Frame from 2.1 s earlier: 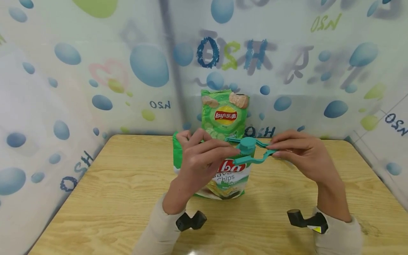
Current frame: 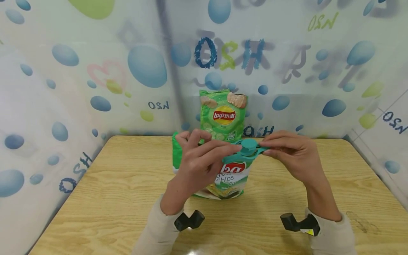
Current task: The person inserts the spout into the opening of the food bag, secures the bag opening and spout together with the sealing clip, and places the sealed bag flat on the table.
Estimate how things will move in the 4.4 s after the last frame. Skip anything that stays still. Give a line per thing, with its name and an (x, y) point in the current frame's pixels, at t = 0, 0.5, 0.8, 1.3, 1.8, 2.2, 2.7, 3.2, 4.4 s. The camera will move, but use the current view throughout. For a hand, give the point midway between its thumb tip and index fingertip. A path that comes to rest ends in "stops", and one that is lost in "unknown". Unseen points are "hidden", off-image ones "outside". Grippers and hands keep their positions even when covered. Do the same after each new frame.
right hand: (262, 150) (262, 152) (263, 152) (262, 153) (261, 152) (259, 153) (258, 157) (257, 156) (254, 159)

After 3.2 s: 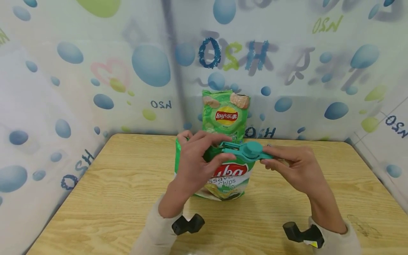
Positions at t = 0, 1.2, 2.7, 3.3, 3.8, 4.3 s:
teal sealing clip: (249, 154) (245, 156) (245, 145) (247, 140) stops
teal capped spout: (254, 149) (250, 152) (250, 139) (252, 134) stops
left hand: (230, 148) (230, 151) (212, 136) (177, 146) (185, 165) (183, 163)
right hand: (260, 157) (257, 160) (256, 152) (257, 147) (255, 148) (256, 150)

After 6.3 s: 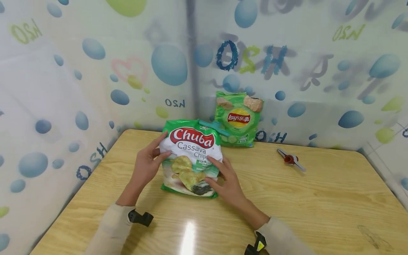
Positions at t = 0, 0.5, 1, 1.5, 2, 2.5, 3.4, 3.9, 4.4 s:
Chuba cassava chips bag: (191, 158) (181, 160) (172, 162) (165, 167) (166, 170) (166, 168) (163, 165) (158, 163) (157, 162)
teal sealing clip: (214, 127) (204, 132) (195, 135) (189, 141) (193, 141) (194, 140) (188, 138) (183, 136) (182, 136)
teal capped spout: (217, 125) (205, 129) (197, 133) (192, 139) (196, 139) (197, 138) (191, 136) (186, 134) (186, 134)
left hand: (165, 143) (157, 141) (150, 141) (150, 147) (153, 157) (157, 165) (151, 177) (144, 174) (144, 173)
right hand: (203, 168) (192, 166) (183, 163) (174, 163) (174, 168) (171, 188) (161, 186) (155, 184) (164, 177)

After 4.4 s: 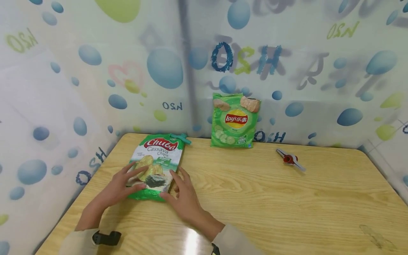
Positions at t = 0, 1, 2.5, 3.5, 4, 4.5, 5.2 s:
gray sealing clip: (291, 159) (291, 159) (292, 160) (286, 160) (266, 169) (263, 175) (263, 180)
red capped spout: (289, 159) (289, 159) (289, 158) (286, 157) (268, 164) (264, 169) (263, 174)
left hand: (142, 176) (195, 180) (246, 165) (242, 165) (244, 165) (246, 170) (244, 174)
right hand: (162, 180) (255, 174) (306, 165) (296, 165) (281, 170) (277, 173) (270, 179)

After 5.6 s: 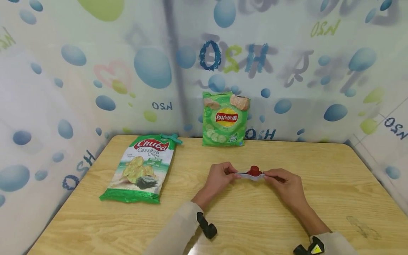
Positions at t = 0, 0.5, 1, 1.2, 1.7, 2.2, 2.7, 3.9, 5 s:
gray sealing clip: (254, 177) (253, 176) (252, 175) (252, 175) (252, 176) (250, 177) (249, 180) (251, 179) (263, 172)
red capped spout: (254, 171) (253, 170) (254, 169) (254, 170) (253, 172) (250, 177) (249, 180) (245, 179) (237, 165)
left hand: (236, 175) (235, 173) (235, 169) (234, 169) (234, 166) (235, 168) (236, 169) (246, 179) (234, 162)
right hand: (262, 176) (260, 176) (259, 177) (259, 176) (259, 178) (256, 182) (255, 184) (253, 185) (271, 176)

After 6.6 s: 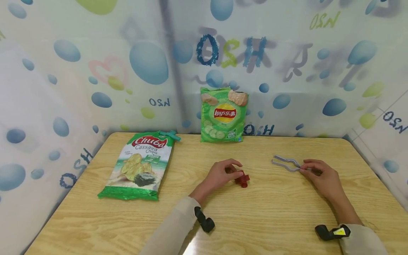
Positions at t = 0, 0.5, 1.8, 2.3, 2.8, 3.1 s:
left hand: (239, 171) (237, 167) (208, 136) (210, 137) stops
right hand: (297, 170) (297, 170) (248, 170) (236, 177) stops

